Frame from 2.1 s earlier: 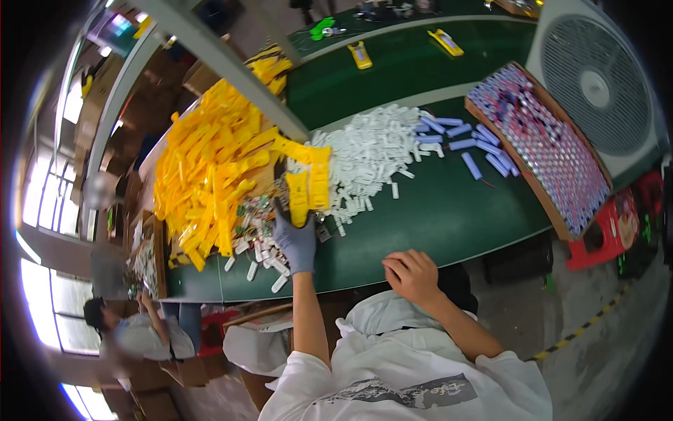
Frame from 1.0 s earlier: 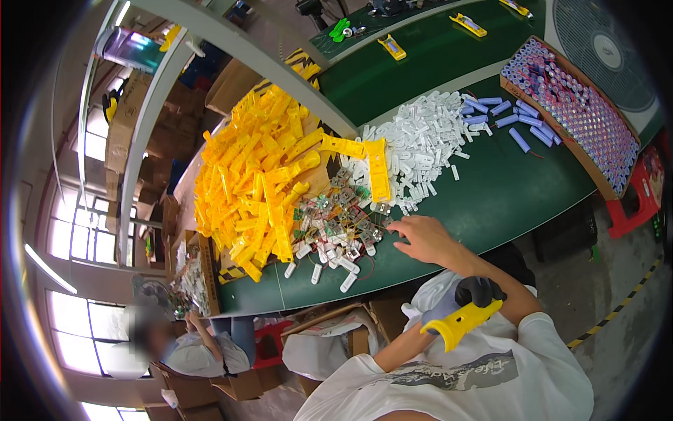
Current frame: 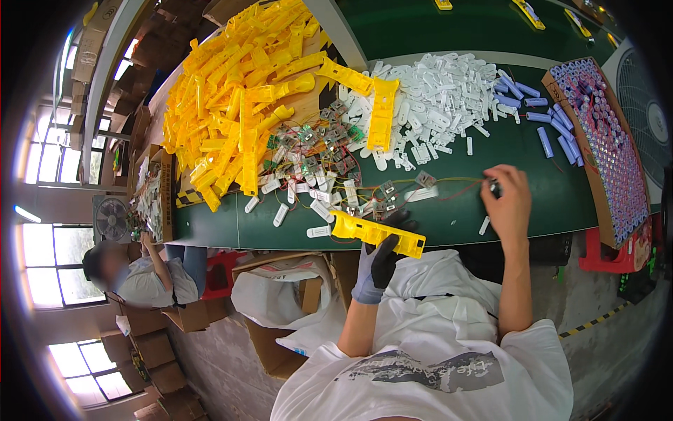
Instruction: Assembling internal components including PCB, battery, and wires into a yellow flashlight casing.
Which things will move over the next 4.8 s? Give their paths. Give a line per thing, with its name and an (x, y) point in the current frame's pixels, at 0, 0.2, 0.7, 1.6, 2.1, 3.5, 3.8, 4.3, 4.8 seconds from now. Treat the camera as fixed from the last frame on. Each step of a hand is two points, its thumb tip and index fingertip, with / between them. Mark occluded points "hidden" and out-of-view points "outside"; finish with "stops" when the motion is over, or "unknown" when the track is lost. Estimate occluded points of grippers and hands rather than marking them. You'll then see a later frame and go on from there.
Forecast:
yellow flashlight casing: (379, 234) (380, 235) (384, 241) (372, 226) (371, 185) (423, 192) (431, 147) (274, 58) (263, 53)
green circuit board with wires: hidden hidden hidden (477, 175) (478, 173) (462, 190) (483, 142) (448, 65) (457, 62)
circuit board with wired white LED strip: (494, 188) (547, 172) (547, 172) (547, 172) (547, 172) (547, 172) (547, 172) hidden hidden
tangled bunch of wired circuit boards: (385, 197) (382, 201) (407, 187) (505, 166) stops
left hand: (392, 238)/(394, 214) (395, 240)/(397, 223) (400, 246)/(398, 230) (386, 224)/(381, 216) (387, 183)/(380, 182) (433, 196)/(442, 173) (446, 158)/(453, 133) (316, 54)/(266, 43) (288, 41)/(251, 34)
right hand: (487, 185)/(490, 174) (485, 182)/(488, 165) (467, 170)/(467, 163) (445, 209)/(449, 196) (445, 204)/(450, 188) (444, 197)/(444, 156) (462, 150)/(469, 116) (440, 110)/(418, 47) (450, 100)/(424, 49)

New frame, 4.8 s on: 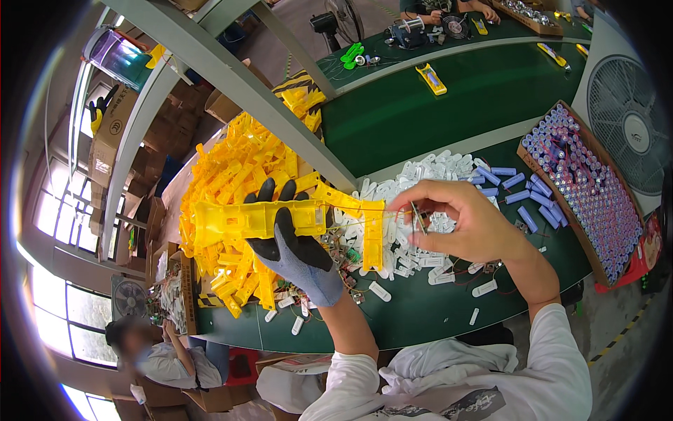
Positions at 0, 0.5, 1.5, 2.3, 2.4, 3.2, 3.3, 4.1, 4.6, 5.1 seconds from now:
yellow flashlight casing: (261, 219) (361, 191) (393, 185) (395, 192) (387, 186) (377, 186) (378, 185) (380, 198) (388, 200) (394, 205)
green circuit board with wires: (417, 218) (418, 181) (405, 178) (406, 183) (402, 192) (397, 202) (398, 202) (405, 196) (400, 189) (399, 189)
left hand: (278, 209)/(247, 196) (369, 211)/(342, 168) (378, 187)/(384, 162) (400, 210)/(391, 175) (397, 208)/(382, 177) (396, 218)/(379, 199) (398, 218)/(382, 199) (397, 224)/(340, 168) (396, 215)/(357, 163) (386, 202)/(372, 170)
right hand: (416, 250)/(389, 208) (425, 194)/(426, 174) (410, 187)/(416, 177) (412, 191)/(417, 178) (409, 203)/(412, 188) (414, 220)/(412, 209) (416, 220)/(414, 209) (419, 206)/(415, 192) (414, 197)/(410, 184) (412, 198)/(414, 183)

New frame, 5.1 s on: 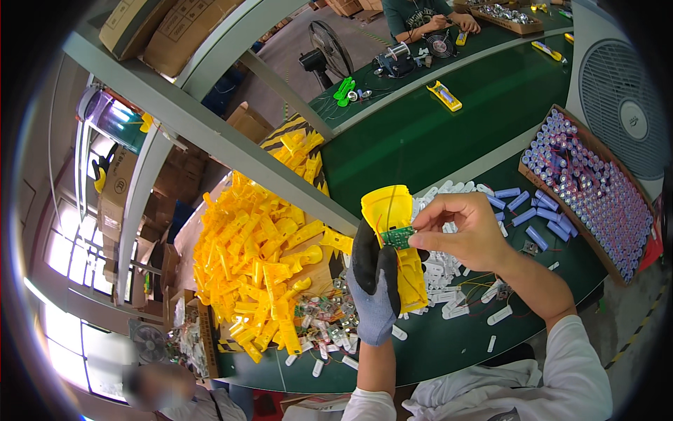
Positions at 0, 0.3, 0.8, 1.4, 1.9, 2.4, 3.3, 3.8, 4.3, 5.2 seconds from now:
yellow flashlight casing: (397, 249) (400, 245) (404, 245) (368, 235) (412, 244) (422, 257) (421, 258) (429, 275) (457, 336) (452, 340)
green circuit board with wires: (399, 237) (397, 231) (401, 231) (352, 232) hidden hidden hidden hidden hidden hidden
left hand: (389, 248)/(373, 217) (385, 240)/(374, 214) (389, 246)/(371, 219) (357, 251)/(325, 228) (422, 265)/(415, 248) (427, 272)/(418, 258) (427, 280)/(416, 264) (420, 298)/(404, 291) (439, 346)/(434, 340) (440, 351)/(436, 347)
right hand: (413, 243)/(414, 227) (411, 236)/(419, 233) (413, 230)/(417, 237) (402, 261)/(394, 209) (436, 264)/(416, 227) (443, 275)/(416, 241) (445, 274)/(420, 240) (449, 283)/(429, 254) (481, 336)/(467, 315) (511, 230)/(516, 228)

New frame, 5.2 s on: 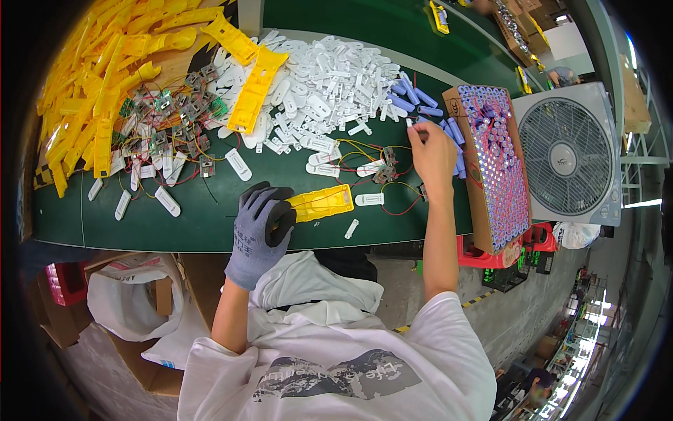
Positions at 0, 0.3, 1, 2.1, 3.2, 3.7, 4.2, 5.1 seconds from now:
yellow flashlight casing: (308, 206) (311, 205) (310, 207) (310, 205) (310, 208) (315, 193) (322, 191) (304, 196)
small white plastic clip: (410, 124) (371, 184) (349, 200) (346, 197) (341, 202) (344, 187) (349, 186) (334, 184)
narrow white plastic strip: (351, 228) (351, 228) (351, 228) (355, 218) (591, 46) hidden hidden hidden
left hand: (287, 217)/(287, 207) (292, 217)/(292, 207) (292, 219)/(292, 208) (287, 217)/(287, 208) (290, 214)/(289, 209) (299, 207)/(294, 193) (305, 206)/(302, 188) (289, 210)/(282, 176)
right hand: (411, 131)/(417, 133) (374, 189)/(377, 179) (353, 196)/(350, 191) (366, 222)/(368, 215) (586, 45)/(586, 40) unknown

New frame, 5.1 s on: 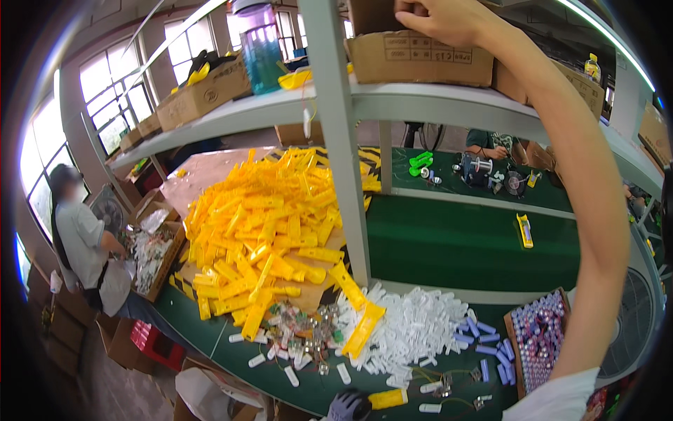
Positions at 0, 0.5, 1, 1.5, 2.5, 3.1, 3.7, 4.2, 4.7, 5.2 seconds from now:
yellow flashlight casing: (382, 400) hidden hidden hidden (389, 408) (401, 409) stops
small white plastic clip: (404, 396) hidden hidden hidden (409, 412) (422, 417) hidden hidden hidden hidden
cardboard box with black stripe: (421, 8) outside (412, 29) hidden hidden hidden hidden hidden hidden hidden
purple cylindrical battery: (485, 370) (485, 370) (485, 370) (485, 370) (485, 370) (485, 371) (403, 407) (402, 408) (398, 409) (403, 411)
left hand: (370, 406)/(370, 386) (412, 356)/(408, 339) (413, 343)/(406, 329) (398, 378)/(397, 370) (370, 405)/(381, 399) (383, 408)/(390, 402) (383, 406)/(388, 401) (380, 407)/(389, 402) (382, 413)/(391, 402) (384, 411)/(391, 404)
right hand: (403, 23)/(396, 13) (432, 39)/(399, 24) (443, 91)/(409, 62) outside outside/(437, 412) (487, 380)/(494, 375) (411, 414)/(418, 405) (402, 414)/(404, 404) (405, 418)/(405, 413) (411, 419)/(408, 410)

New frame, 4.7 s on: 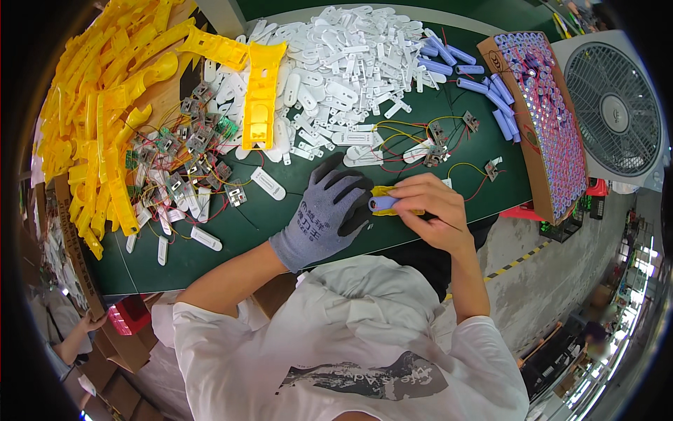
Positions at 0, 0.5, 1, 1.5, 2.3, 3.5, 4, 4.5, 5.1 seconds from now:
yellow flashlight casing: (379, 200) (381, 200) (382, 198) (381, 204) (337, 191) (380, 105) (368, 99) (376, 105) (355, 112)
green circuit board with wires: hidden hidden hidden hidden (322, 181) (378, 96) (367, 87) (360, 91) (352, 96)
purple cylindrical battery: (387, 202) (395, 200) (398, 199) (395, 208) (346, 199) hidden hidden hidden hidden
white plastic switch piece: hidden hidden hidden (355, 92) (364, 184) (400, 87) (394, 79) (402, 85) (381, 87)
left hand: (360, 214)/(366, 193) (363, 211)/(369, 196) (371, 218)/(378, 192) (360, 223)/(375, 180) (326, 223)/(288, 183) (383, 105)/(371, 76) (375, 103)/(355, 76) (374, 102)/(359, 77) (354, 100)/(348, 79)
right hand: (400, 211)/(400, 204) (408, 208)/(400, 196) (400, 210)/(397, 199) (350, 95)/(356, 87) (358, 203)/(356, 184) (400, 81)/(404, 96) (387, 85)/(384, 75) (391, 92)/(389, 77) (376, 96)/(369, 79)

